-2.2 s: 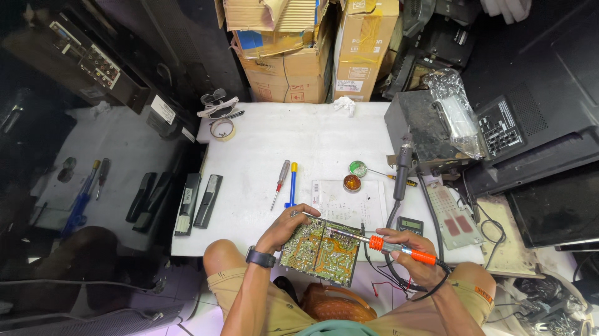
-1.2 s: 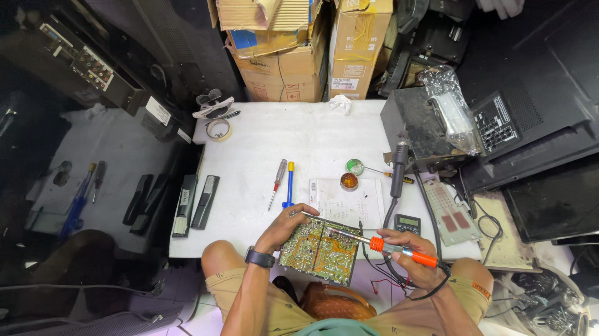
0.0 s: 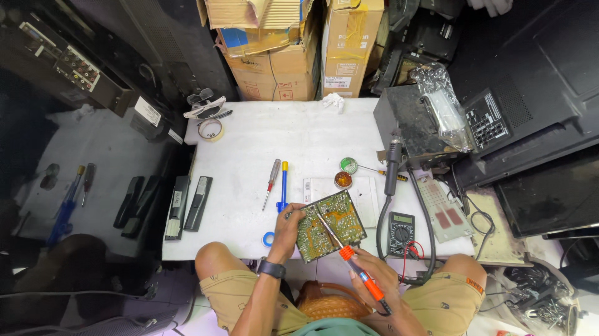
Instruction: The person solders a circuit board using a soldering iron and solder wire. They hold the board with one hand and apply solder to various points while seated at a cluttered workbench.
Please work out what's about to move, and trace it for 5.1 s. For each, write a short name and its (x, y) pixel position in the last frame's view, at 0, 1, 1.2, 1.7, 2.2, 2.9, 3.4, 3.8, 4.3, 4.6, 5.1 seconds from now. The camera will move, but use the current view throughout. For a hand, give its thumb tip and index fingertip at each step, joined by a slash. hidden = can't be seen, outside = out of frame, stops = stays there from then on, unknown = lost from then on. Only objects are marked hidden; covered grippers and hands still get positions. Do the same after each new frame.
orange-handled soldering iron: (351, 259) (346, 255) (344, 256) (342, 251) (339, 252) stops
left hand: (304, 213)/(308, 212) (311, 239)/(288, 213) (301, 234)/(285, 216) (289, 219)/(291, 212) (305, 214)/(306, 212) stops
right hand: (353, 274)/(353, 260) (346, 268)/(347, 254) (345, 268)/(344, 254) (341, 263)/(341, 250) (338, 264)/(337, 251) stops

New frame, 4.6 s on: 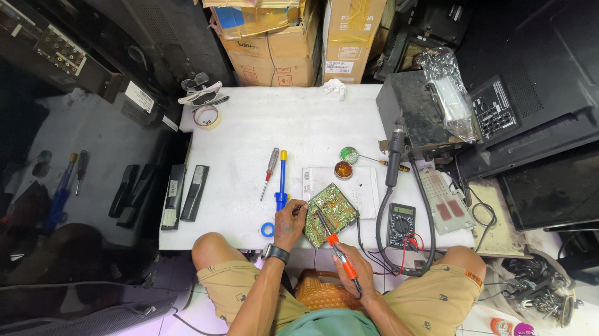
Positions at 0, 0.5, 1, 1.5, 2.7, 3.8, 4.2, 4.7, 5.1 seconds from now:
green and orange circuit board: (329, 214) (329, 214) (329, 214) (329, 214) (329, 214) (329, 207) (320, 201) (320, 216) (320, 220)
orange-handled soldering iron: (337, 246) (335, 246) (335, 246) (335, 246) (336, 246) (373, 242) (386, 245) (386, 227) (381, 223)
left hand: (305, 207)/(307, 206) (306, 206)/(307, 206) (306, 206)/(307, 206) (306, 207)/(307, 206) (303, 204)/(303, 204) (307, 216)/(304, 213) (292, 201)/(285, 192) (284, 206)/(286, 194) (284, 210)/(285, 198)
right hand: (335, 259)/(335, 245) (334, 259)/(334, 246) (334, 259)/(335, 245) (334, 259)/(335, 245) (335, 259)/(336, 244) (373, 258)/(381, 243) (396, 269)/(388, 249) (392, 245)/(396, 227) (385, 231)/(387, 223)

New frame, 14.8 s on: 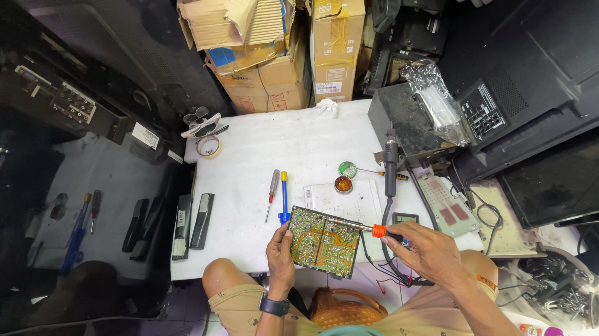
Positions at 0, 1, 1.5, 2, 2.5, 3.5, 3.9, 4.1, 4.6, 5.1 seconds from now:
left hand: (288, 233)/(288, 222) (289, 234)/(289, 223) (289, 233)/(289, 223) (289, 234)/(289, 223) (289, 234)/(289, 223) (288, 234)/(289, 223) (287, 234)/(288, 224) (287, 235)/(287, 225) (285, 235)/(286, 224) (309, 227)/(309, 220)

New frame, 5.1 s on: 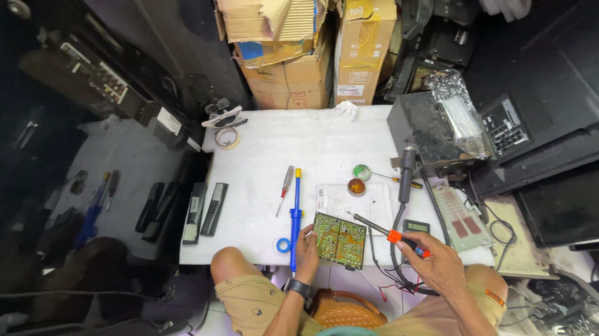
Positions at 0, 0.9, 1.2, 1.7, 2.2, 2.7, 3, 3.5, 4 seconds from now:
green and orange circuit board: (339, 241) (332, 232) (333, 231) (333, 232) (332, 237) (321, 237) stops
orange-handled soldering iron: (395, 237) (373, 261) (365, 271) (393, 249) (387, 249) (390, 260) (393, 236) (382, 240) (378, 241)
left hand: (315, 233)/(314, 225) (299, 231)/(297, 223) (298, 231)/(297, 223) (297, 230)/(297, 222) (296, 235)/(295, 227) (286, 237)/(287, 230) stops
right hand: (402, 245)/(403, 238) (378, 269)/(380, 263) (370, 279)/(370, 271) (399, 258)/(400, 248) (392, 261)/(396, 245) (395, 267)/(397, 250) (397, 245)/(403, 234) (385, 249)/(392, 238) (381, 249)/(387, 241)

